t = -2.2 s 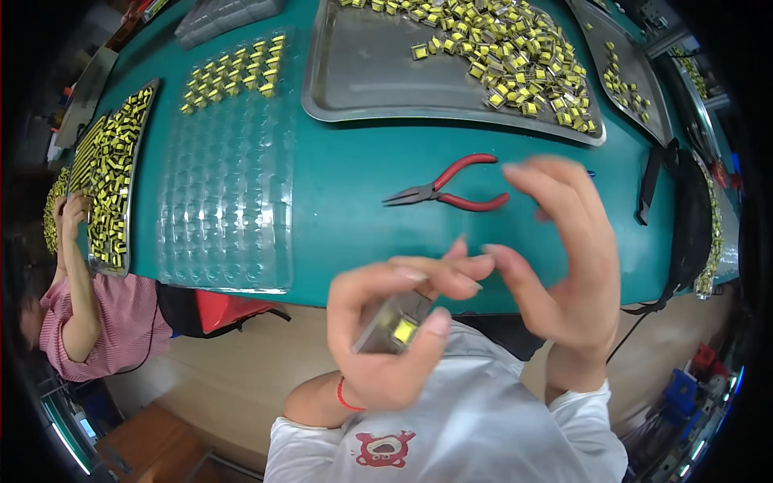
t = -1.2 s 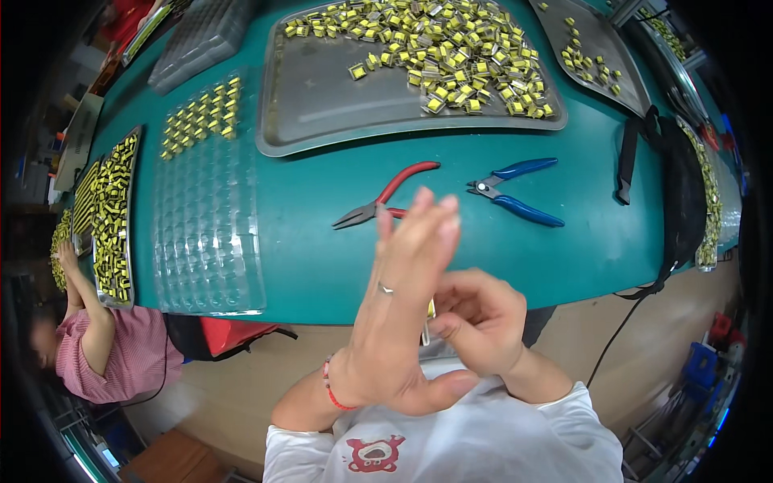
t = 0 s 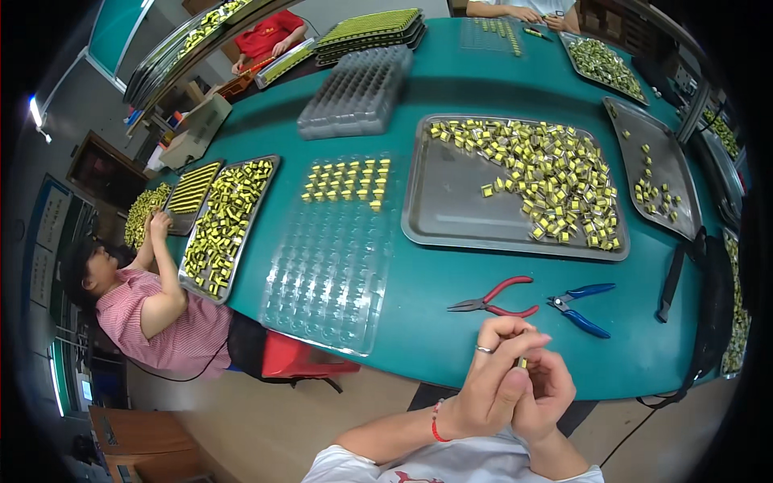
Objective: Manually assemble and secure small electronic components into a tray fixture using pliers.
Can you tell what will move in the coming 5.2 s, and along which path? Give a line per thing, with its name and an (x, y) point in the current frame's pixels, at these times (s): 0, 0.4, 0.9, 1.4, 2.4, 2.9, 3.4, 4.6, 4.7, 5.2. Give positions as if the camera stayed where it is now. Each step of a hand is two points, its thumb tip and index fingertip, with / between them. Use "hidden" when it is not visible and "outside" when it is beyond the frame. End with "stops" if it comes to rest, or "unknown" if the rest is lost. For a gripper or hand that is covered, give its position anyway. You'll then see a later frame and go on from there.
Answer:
small flat metal plate: (514, 355) (512, 343) (499, 359) (431, 319) (320, 248) hidden hidden (463, 383) (461, 382) (472, 372)
small yellow transformer component: (522, 362) (512, 367) hidden hidden (352, 236) (356, 200) (365, 206) stops
small yellow transformer component: (488, 190) (488, 190) (488, 190) (488, 190) (488, 190) (488, 190) (482, 189) (508, 379) (506, 378) (513, 372)
left hand: (518, 373)/(537, 333) (511, 375)/(529, 337) (518, 388)/(502, 325) (514, 394)/(523, 353) (347, 247)/(344, 234) (354, 208)/(353, 192) (484, 197)/(480, 184) (500, 385)/(498, 371) (499, 385)/(498, 370) (511, 393)/(504, 357)
right hand: (513, 376)/(524, 357) (505, 376)/(515, 355) (500, 372)/(507, 349) (494, 381)/(505, 355) (463, 479)/(453, 463) outside/(498, 475) (513, 386)/(497, 385) (500, 396)/(517, 369) (500, 395)/(515, 369) (535, 369)/(519, 372)

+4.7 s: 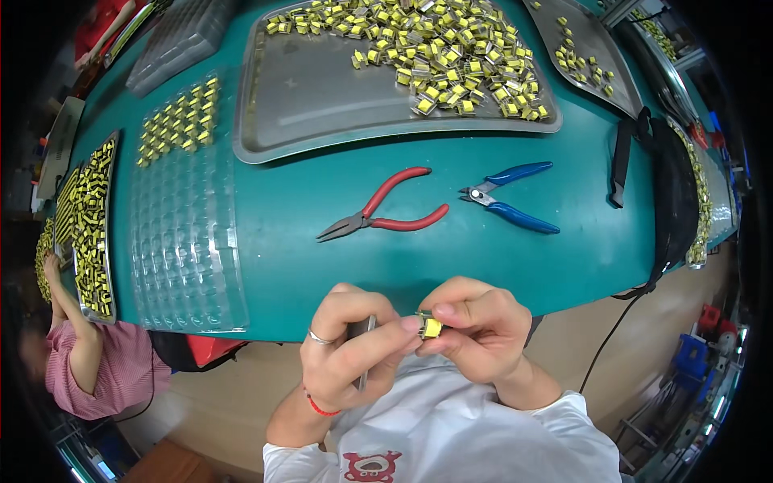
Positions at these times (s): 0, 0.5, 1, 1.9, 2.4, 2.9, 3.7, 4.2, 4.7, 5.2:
small flat metal plate: (365, 350) (375, 332) (370, 338) (347, 315) (366, 330) (368, 361) (360, 345) (356, 346) (364, 331) (381, 326)
small yellow transformer component: (430, 326) (438, 316) (430, 316) (421, 334) (405, 331) (434, 327) (426, 327) (427, 329) (402, 332) (405, 331)
left hand: (422, 337)/(413, 322) (443, 347)/(416, 299) (430, 328)/(411, 305) (286, 316)/(369, 277) (332, 314)/(413, 281) (440, 344)/(422, 309) (435, 345)/(420, 307) (410, 342)/(412, 295) (282, 327)/(415, 266) (316, 335)/(432, 266)
right hand: (428, 349)/(439, 313) (470, 305)/(446, 313) (459, 297)/(442, 321) (437, 351)/(424, 309) (404, 353)/(411, 312) (457, 325)/(436, 303) (421, 339)/(437, 315) (422, 338)/(436, 315) (405, 350)/(409, 311) (408, 350)/(415, 316)

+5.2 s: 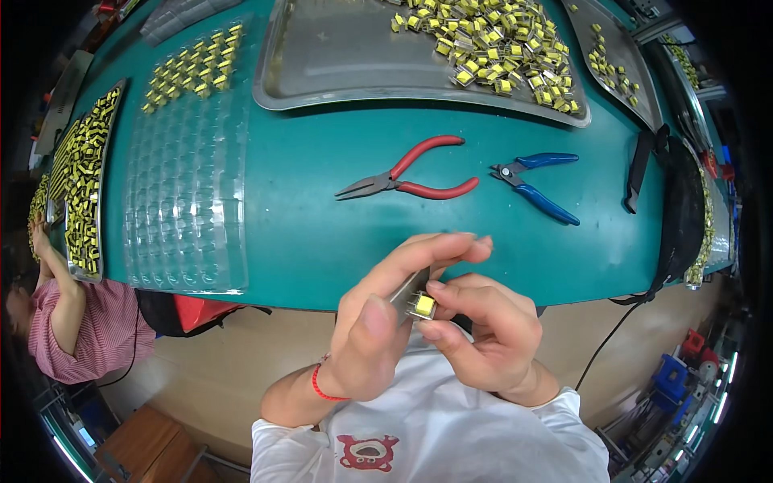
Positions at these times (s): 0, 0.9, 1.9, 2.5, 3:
small flat metal plate: (407, 296) (415, 284) (407, 272) (418, 272) (413, 268)
small yellow transformer component: (423, 305) (422, 289) (421, 270) (430, 271) (406, 272)
left hand: (338, 299)/(461, 237) (374, 243)/(462, 219) (362, 210)/(464, 201) (383, 211)/(472, 199) (419, 246)/(425, 201)
right hand: (423, 327)/(435, 290) (425, 310)/(440, 272) (445, 282)/(441, 264) (446, 293)/(449, 261) (576, 426)/(612, 364)

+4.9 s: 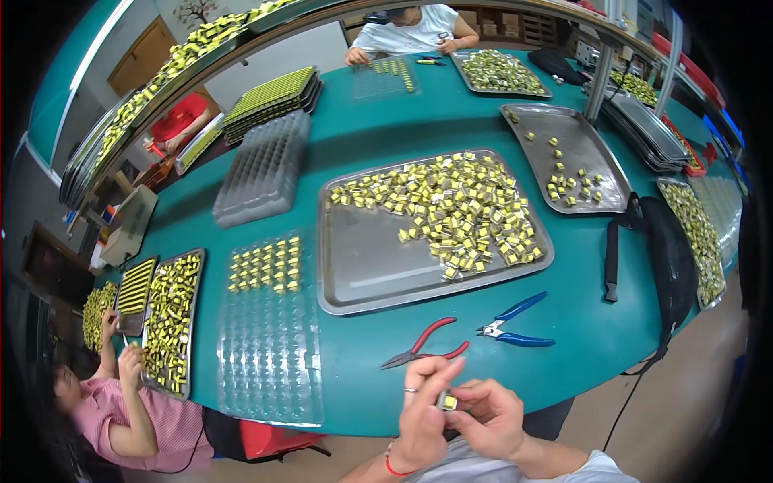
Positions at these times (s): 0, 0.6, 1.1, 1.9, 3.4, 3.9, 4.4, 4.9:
small flat metal plate: (442, 401) (438, 401) (444, 406) (430, 404) (423, 412) (426, 405) (426, 409) (425, 413)
small yellow transformer component: (449, 402) (433, 419) hidden hidden hidden hidden (470, 419) (466, 401)
left hand: (431, 410)/(461, 366) (434, 429)/(459, 402) (447, 433)/(463, 413) (426, 436)/(450, 414) (425, 439)/(442, 426) (442, 429)/(457, 414) (445, 422)/(451, 403) (480, 417)/(460, 390)
right hand: (447, 418)/(453, 395) (442, 427)/(460, 416) (455, 429)/(463, 421) (442, 427)/(444, 417) (435, 439)/(440, 429) (443, 427)/(458, 417) (498, 399)/(506, 383) (486, 391)/(449, 407)

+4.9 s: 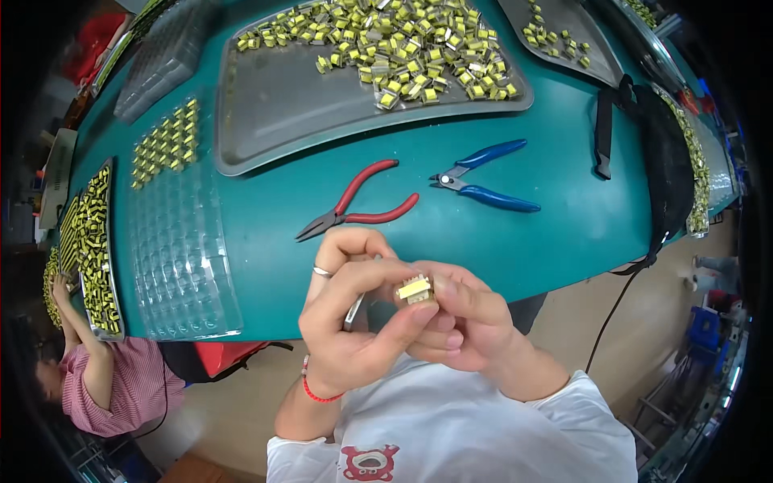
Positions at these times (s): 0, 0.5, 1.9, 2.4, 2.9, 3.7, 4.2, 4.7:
small flat metal plate: (355, 307) hidden hidden hidden hidden hidden (313, 327) (335, 320)
small yellow transformer component: (414, 291) (408, 319) hidden hidden hidden (161, 175) stops
small yellow transformer component: hidden hidden hidden hidden hidden (424, 293) (414, 280) (399, 309)
left hand: (440, 312)/(406, 268) (415, 334)/(406, 294) (336, 393)/(340, 401) (437, 320)/(434, 316) (439, 327)/(440, 322) (429, 374)/(437, 385) (369, 310)/(349, 277) (412, 322)/(391, 280)
right hand: (446, 269)/(392, 295) (434, 307)/(411, 310) (296, 83)/(300, 80) (258, 99)/(255, 84) (199, 146)/(185, 136) (413, 322)/(398, 285) (447, 286)/(395, 255) (432, 289)/(383, 300)

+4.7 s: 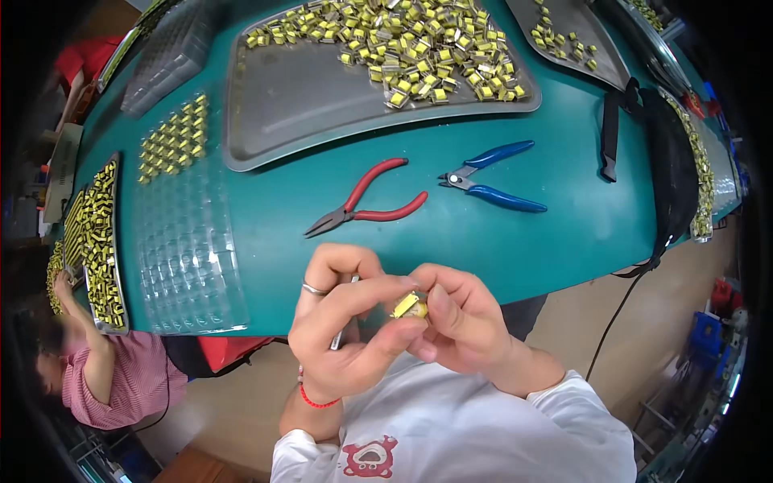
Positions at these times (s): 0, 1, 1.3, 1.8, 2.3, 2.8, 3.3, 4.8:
small flat metal plate: (344, 316) (327, 341) (315, 365) (312, 352) (320, 343) (332, 352) (329, 357) (318, 339)
small yellow transformer component: (409, 307) (401, 330) (403, 322) (395, 326) (391, 307) (393, 312) (391, 307) (382, 300)
left hand: (422, 320)/(402, 277) (392, 338)/(381, 321) (403, 339)/(382, 317) (386, 335)/(374, 316) (382, 314)/(368, 291) (386, 316)/(370, 306) (386, 314)/(370, 305) (384, 309)/(371, 307)
right hand: (444, 287)/(393, 297) (416, 339)/(383, 311) (422, 330)/(389, 297) (411, 334)/(381, 301) (420, 295)/(390, 307) (415, 299)/(400, 309) (411, 291)/(394, 306) (404, 300)/(387, 291)

